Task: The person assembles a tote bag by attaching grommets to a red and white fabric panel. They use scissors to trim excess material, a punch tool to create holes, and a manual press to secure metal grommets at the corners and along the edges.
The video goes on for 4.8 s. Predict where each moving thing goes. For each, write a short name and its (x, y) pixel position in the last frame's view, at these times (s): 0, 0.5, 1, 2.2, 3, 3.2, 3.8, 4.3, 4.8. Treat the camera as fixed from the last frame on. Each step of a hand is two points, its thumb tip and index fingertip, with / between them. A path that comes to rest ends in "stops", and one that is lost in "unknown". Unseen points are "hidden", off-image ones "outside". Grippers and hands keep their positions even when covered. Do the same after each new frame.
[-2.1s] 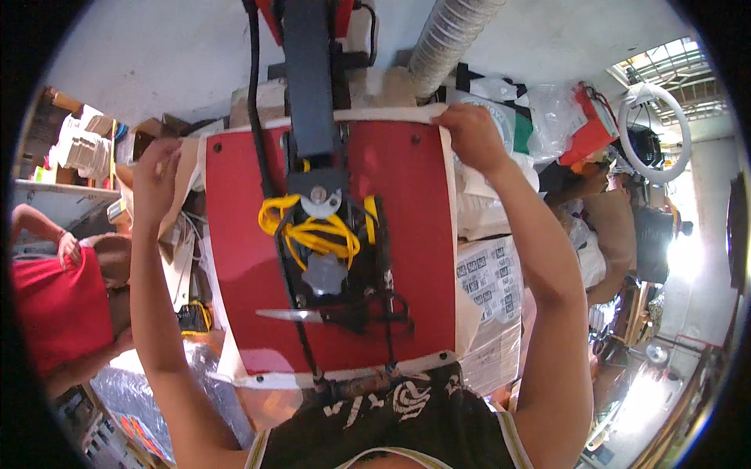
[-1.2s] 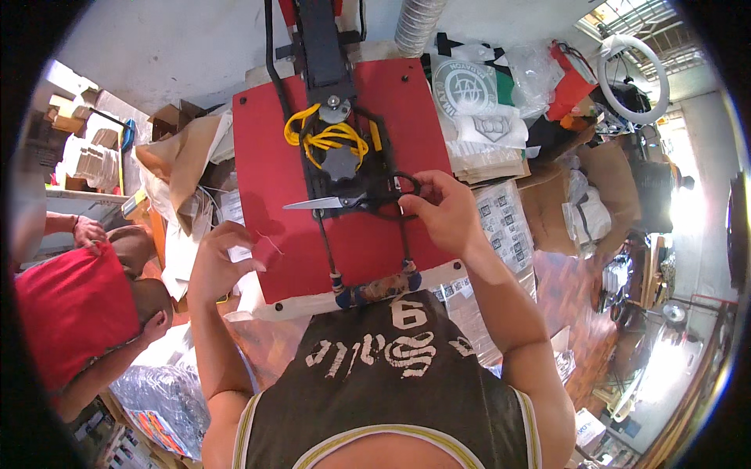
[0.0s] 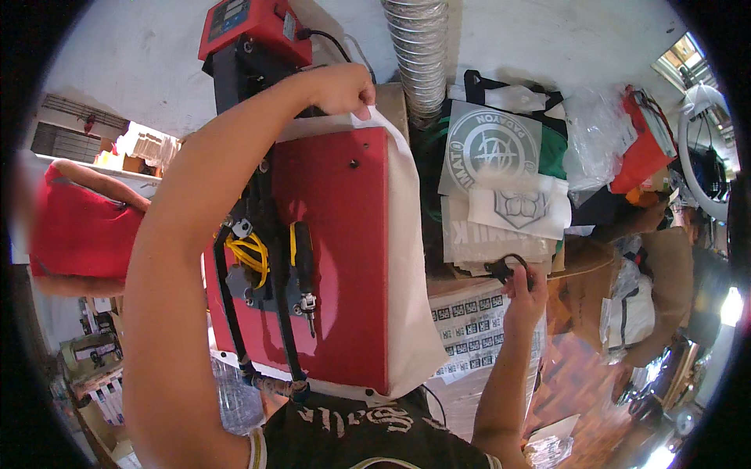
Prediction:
black-handled scissors: (501, 270) (466, 226) (457, 142) (432, 376) (505, 302) (489, 242) (427, 117) (389, 84) (387, 83)
off-white fabric sheet: (406, 258) (408, 259) (409, 257) (433, 257) (418, 256) (416, 255) (411, 260) stops
left hand: (362, 119)/(363, 111) (348, 150)/(363, 146) (342, 143)/(367, 135) (356, 135)/(352, 135) (363, 115)/(363, 113) (362, 130)/(367, 127) (332, 163)/(366, 154) (331, 158)/(358, 151) (359, 146)/(359, 136)
right hand: (519, 266)/(517, 267) (483, 220)/(482, 220) (461, 129)/(468, 119) (389, 404)/(406, 378) (495, 297)/(506, 284) (497, 230)/(504, 217) (444, 80)/(449, 74) (394, 42)/(404, 38) (358, 63)/(383, 67)

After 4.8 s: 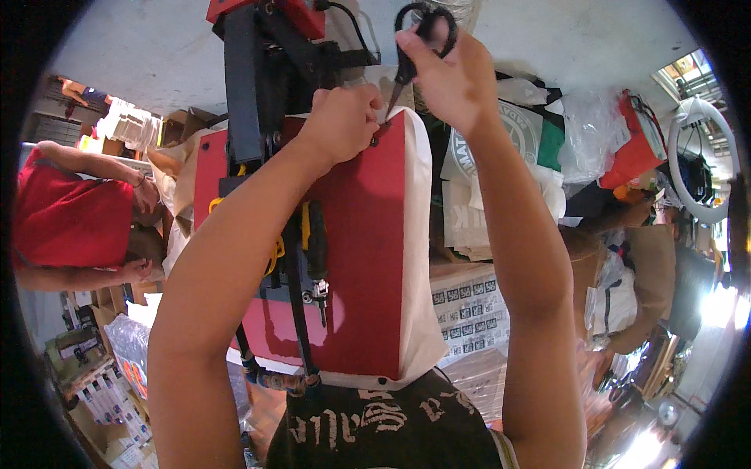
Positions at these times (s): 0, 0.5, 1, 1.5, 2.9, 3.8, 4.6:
black-handled scissors: (410, 61) (429, 50) (397, 64) (398, 73) (452, 174) (461, 157) (416, 158)
left hand: (374, 123)/(373, 113) (377, 109)/(375, 110) (368, 127)/(371, 128) (376, 119)/(374, 115) (371, 85)/(375, 81) (384, 83)/(380, 84) (382, 83)/(381, 82)
right hand: (395, 36)/(414, 44) (437, 24)/(445, 33) (394, 22)/(408, 24) (396, 48)/(409, 36) (453, 199)/(455, 203) (438, 193)/(446, 186) (419, 166)/(423, 177)

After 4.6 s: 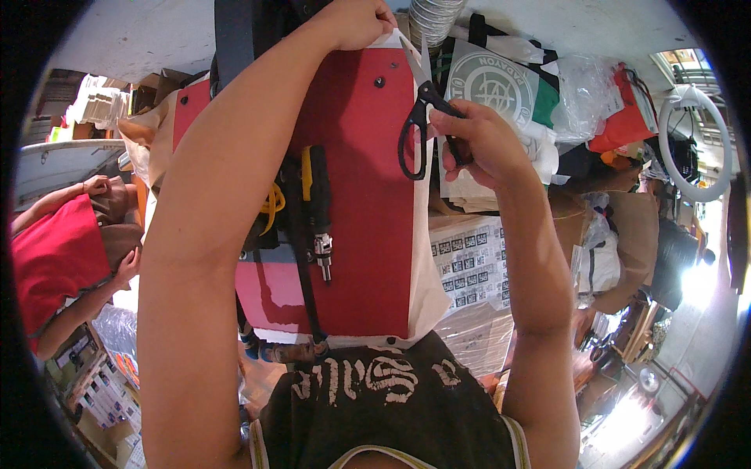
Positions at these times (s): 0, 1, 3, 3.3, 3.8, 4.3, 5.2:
black-handled scissors: (427, 103) (414, 92) (362, 178) stops
small black screw: (378, 82) (378, 82) (380, 82) (388, 59) (398, 32) (391, 28) (395, 35)
left hand: (382, 29)/(380, 29) (391, 26)/(389, 25) (385, 41)/(384, 33) (383, 48)/(386, 40) (379, 42)/(379, 35) (378, 37)/(378, 31) (377, 33)/(371, 28)
right hand: (431, 111)/(432, 124) (415, 97)/(416, 111) (388, 90)/(389, 82) (412, 65)/(413, 58) (403, 27)/(395, 30) (393, 32)/(389, 31) (400, 35)/(404, 39)

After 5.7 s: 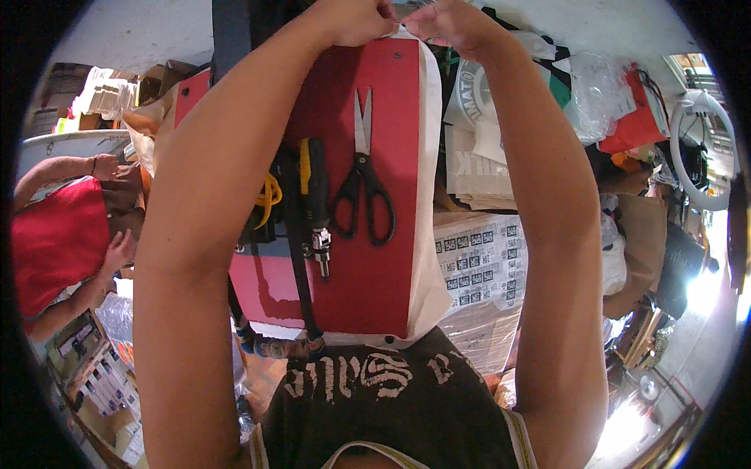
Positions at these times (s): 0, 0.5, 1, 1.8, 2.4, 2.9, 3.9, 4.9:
small black screw: (402, 25) (405, 31) (400, 25) (395, 48) (398, 48) (403, 39) (396, 29) (395, 30)
left hand: (384, 25)/(378, 20) (387, 28)/(381, 23) (387, 28)/(379, 22) (376, 45)/(376, 39) (383, 49)/(373, 45) (392, 36)/(388, 30) (385, 30)/(377, 24) (388, 34)/(376, 29)
right hand: (409, 30)/(411, 28) (412, 37)/(414, 34) (408, 33)/(405, 30) (416, 47)/(400, 44) (417, 48)/(416, 49) (413, 34)/(412, 38) (402, 34)/(398, 30) (402, 34)/(391, 25)

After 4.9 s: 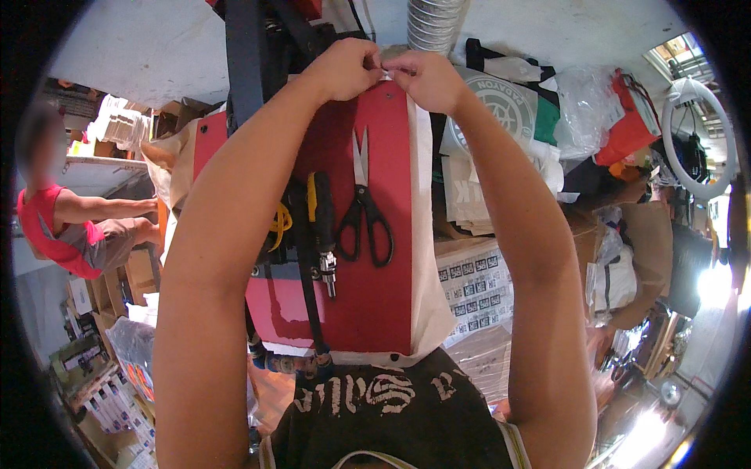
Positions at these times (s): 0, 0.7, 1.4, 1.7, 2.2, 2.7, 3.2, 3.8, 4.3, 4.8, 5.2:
yellow and black screwdriver: (323, 222) (323, 222) (323, 222) (323, 222) (323, 222) (323, 222) (332, 244) (445, 30) (420, 34) (378, 37) (374, 40)
off-white fabric sheet: (422, 217) (420, 217) (420, 218) (420, 216) (411, 231) (421, 222) (423, 207) (420, 220) stops
small black screw: (386, 72) (388, 83) hidden hidden hidden hidden hidden (390, 92) stops
left hand: (379, 76)/(369, 72) (376, 88)/(374, 84) (377, 93)/(373, 82) (382, 94)/(377, 84) (381, 87)/(369, 84) (389, 76)/(381, 73) (392, 89)/(387, 80) (385, 98)/(380, 88) stops
right hand: (392, 75)/(382, 67) (400, 83)/(398, 68) (403, 98)/(387, 84) (402, 90)/(391, 79) (399, 114)/(401, 102) (369, 326)/(373, 323) (318, 193)/(353, 169) (456, 11)/outside (423, 14)/outside (381, 24)/outside (369, 16)/outside

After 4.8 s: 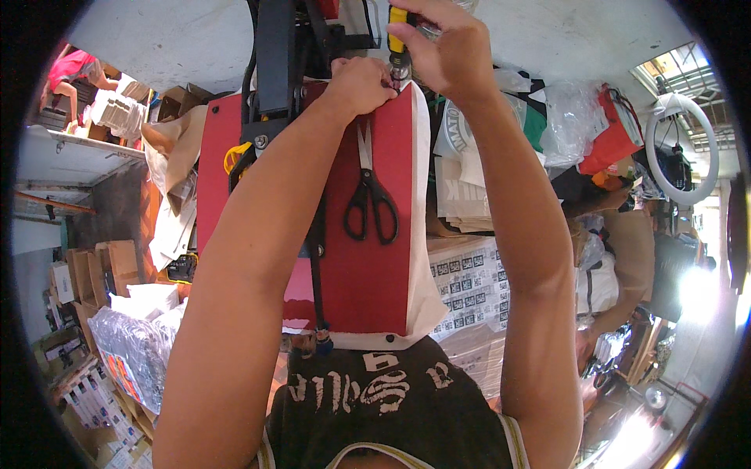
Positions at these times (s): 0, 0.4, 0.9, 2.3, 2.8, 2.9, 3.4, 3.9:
yellow and black screwdriver: (399, 38) (397, 39) (381, 35) (375, 30) (393, 35) (390, 34) (401, 36) (409, 45)
left hand: (391, 95)/(386, 85) (390, 94)/(384, 85) (404, 59)/(392, 49) (403, 50)/(389, 46) (414, 57)/(392, 48) (408, 59)/(390, 46) (369, 97)/(370, 90) (374, 90)/(375, 88)
right hand: (402, 27)/outside (394, 19)/outside (398, 25)/(397, 1) (438, 107)/(436, 103) (410, 28)/(411, 7) (393, 24)/(391, 2) (399, 15)/(403, 6) outside

